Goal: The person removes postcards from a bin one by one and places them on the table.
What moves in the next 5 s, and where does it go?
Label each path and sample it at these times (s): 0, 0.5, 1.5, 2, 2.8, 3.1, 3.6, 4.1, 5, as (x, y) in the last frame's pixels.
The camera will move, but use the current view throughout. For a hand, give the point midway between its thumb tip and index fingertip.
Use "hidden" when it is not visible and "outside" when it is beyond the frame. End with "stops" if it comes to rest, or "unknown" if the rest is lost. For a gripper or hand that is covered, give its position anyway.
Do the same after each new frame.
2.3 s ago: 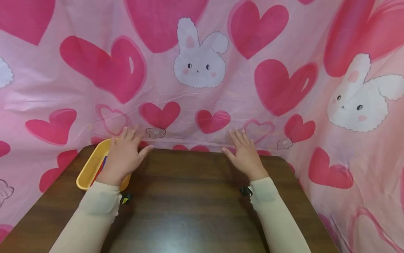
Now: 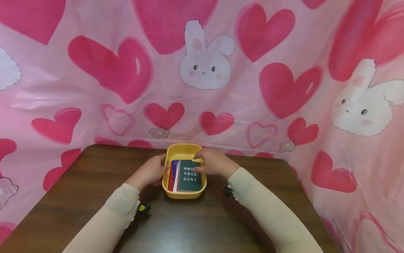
dark green postcard: (190, 176) (190, 175) (190, 174) (190, 170) (198, 158) (208, 158) (219, 161) (219, 171) (213, 177)
right hand: (193, 167) (189, 169) (190, 165) (192, 156) (203, 144) (212, 143) (221, 148) (219, 158) (213, 166)

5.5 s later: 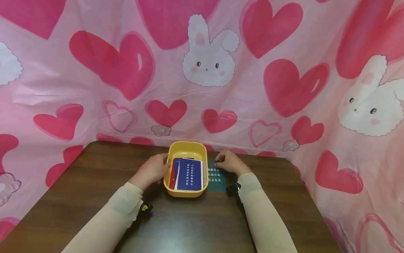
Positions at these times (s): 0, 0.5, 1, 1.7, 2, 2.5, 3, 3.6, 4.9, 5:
blue postcard: (189, 174) (189, 174) (189, 174) (189, 175) (189, 174) (190, 173) (190, 164) (203, 153) (221, 167) (220, 168)
right hand: (215, 165) (213, 156) (197, 157) (183, 167) (184, 169) (187, 167) (190, 150) (207, 139) (221, 154) (221, 155)

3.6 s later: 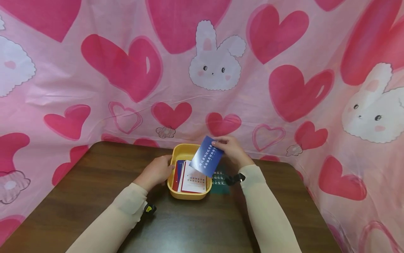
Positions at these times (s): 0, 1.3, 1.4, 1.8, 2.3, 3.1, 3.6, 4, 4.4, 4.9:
blue postcard: (207, 157) (225, 172) (224, 173) (224, 175) (223, 178) (220, 182) stops
right hand: (211, 142) (225, 158) (224, 159) (222, 162) (220, 166) (219, 162) (198, 156) (182, 166) (187, 168) (189, 169)

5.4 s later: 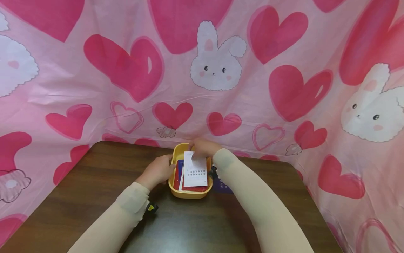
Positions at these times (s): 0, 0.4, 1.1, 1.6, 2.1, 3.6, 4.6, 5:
white postcard: (196, 169) (195, 165) (210, 160) (225, 160) (231, 170) (227, 178) (229, 183) (229, 183)
red postcard with large white characters: (194, 185) (194, 185) (194, 185) (194, 185) (194, 185) (194, 185) (194, 185) (198, 177)
right hand: (189, 157) (192, 151) (210, 144) (225, 144) (228, 157) (223, 168) (198, 154) (190, 164)

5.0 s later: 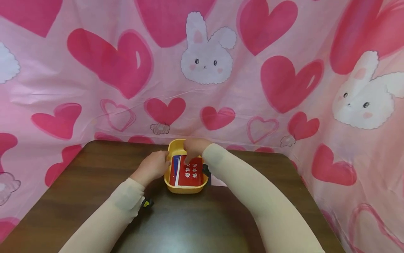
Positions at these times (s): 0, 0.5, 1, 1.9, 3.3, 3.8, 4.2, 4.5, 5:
red postcard with large white characters: (191, 171) (191, 171) (191, 169) (201, 157) (228, 168) (227, 171) stops
right hand: (184, 160) (184, 165) (185, 162) (198, 143) (224, 156) (221, 162) (221, 163) (220, 160) (214, 152)

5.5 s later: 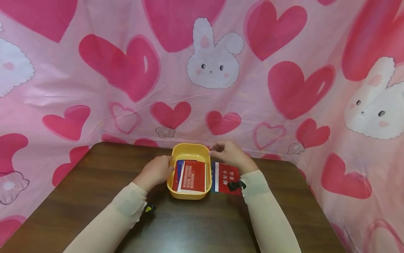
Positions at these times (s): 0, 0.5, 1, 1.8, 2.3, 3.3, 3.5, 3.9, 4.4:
red postcard with small boxed text: (193, 176) (193, 176) (194, 176) (193, 172) (194, 158) (233, 160) (236, 167) (235, 176) (232, 179)
right hand: (208, 153) (186, 151) (186, 161) (190, 163) (191, 143) (233, 145) (235, 152) (234, 163) (232, 168)

